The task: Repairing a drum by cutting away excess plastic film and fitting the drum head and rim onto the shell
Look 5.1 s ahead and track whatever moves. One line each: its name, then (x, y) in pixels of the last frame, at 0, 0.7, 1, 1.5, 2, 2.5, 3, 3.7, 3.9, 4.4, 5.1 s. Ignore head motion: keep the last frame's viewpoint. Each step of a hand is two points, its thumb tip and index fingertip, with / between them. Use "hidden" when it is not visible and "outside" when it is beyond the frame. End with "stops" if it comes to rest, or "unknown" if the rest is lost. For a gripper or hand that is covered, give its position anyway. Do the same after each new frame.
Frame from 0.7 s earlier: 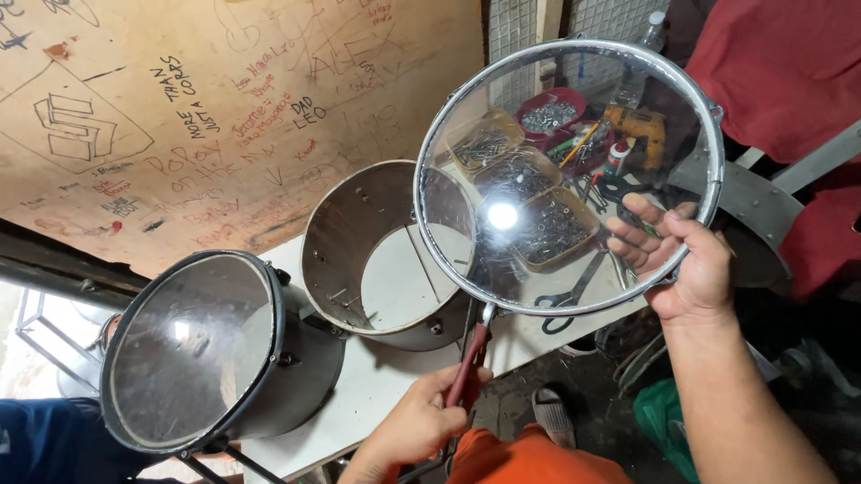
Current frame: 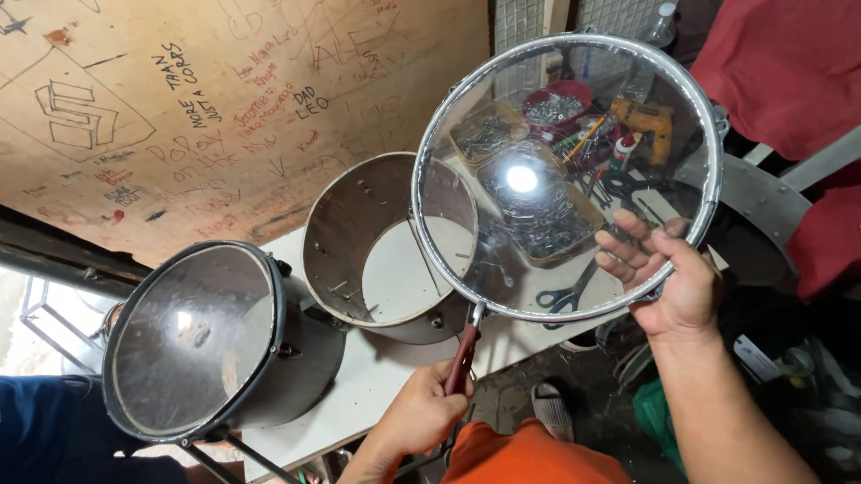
clear drum head with metal rim: (566, 177) (614, 161) (647, 165) (682, 190) (679, 197) (665, 208) (661, 223) (620, 237) (605, 235) (596, 245) (594, 246)
red-handled pliers: (463, 358) (483, 348) (486, 344) (482, 344) (481, 335) (474, 334) (463, 345) (456, 355) (451, 357) (441, 346) (431, 339)
left hand: (456, 405)/(464, 396) (481, 398)/(490, 391) (489, 384)/(504, 361) (472, 395)/(501, 362) (468, 384)/(494, 360) (459, 382)/(480, 357) (437, 389)/(471, 362) (432, 389)/(453, 382) (430, 394)/(449, 384) (427, 380)/(451, 367) (418, 364)/(438, 355)
right hand: (655, 237)/(665, 231) (633, 276)/(653, 251) (757, 235)/(755, 219) (831, 255)/(819, 231) (812, 261)/(807, 239) (790, 266)/(783, 247) (799, 270)/(788, 250) (751, 256)/(733, 239) (724, 245)/(708, 231) (703, 245)/(680, 231) (703, 244)/(681, 234)

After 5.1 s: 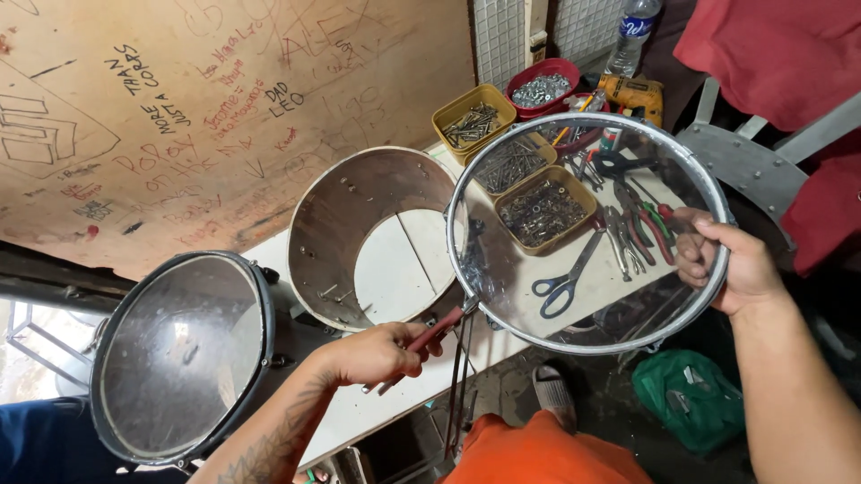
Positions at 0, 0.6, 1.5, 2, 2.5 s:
clear drum head with metal rim: (588, 233) (586, 233) (576, 224) (577, 197) (574, 191)
red-handled pliers: (425, 342) (433, 341) (452, 349) (462, 350) (495, 343)
left hand: (414, 369)/(434, 357) (418, 373)/(418, 358) (447, 386)/(444, 378) (457, 400)/(476, 374) (490, 391)/(513, 365)
right hand: (699, 226)/(677, 216) (694, 227)/(675, 221) (659, 261)/(671, 254) (667, 188)/(676, 182) (664, 164)/(672, 158)

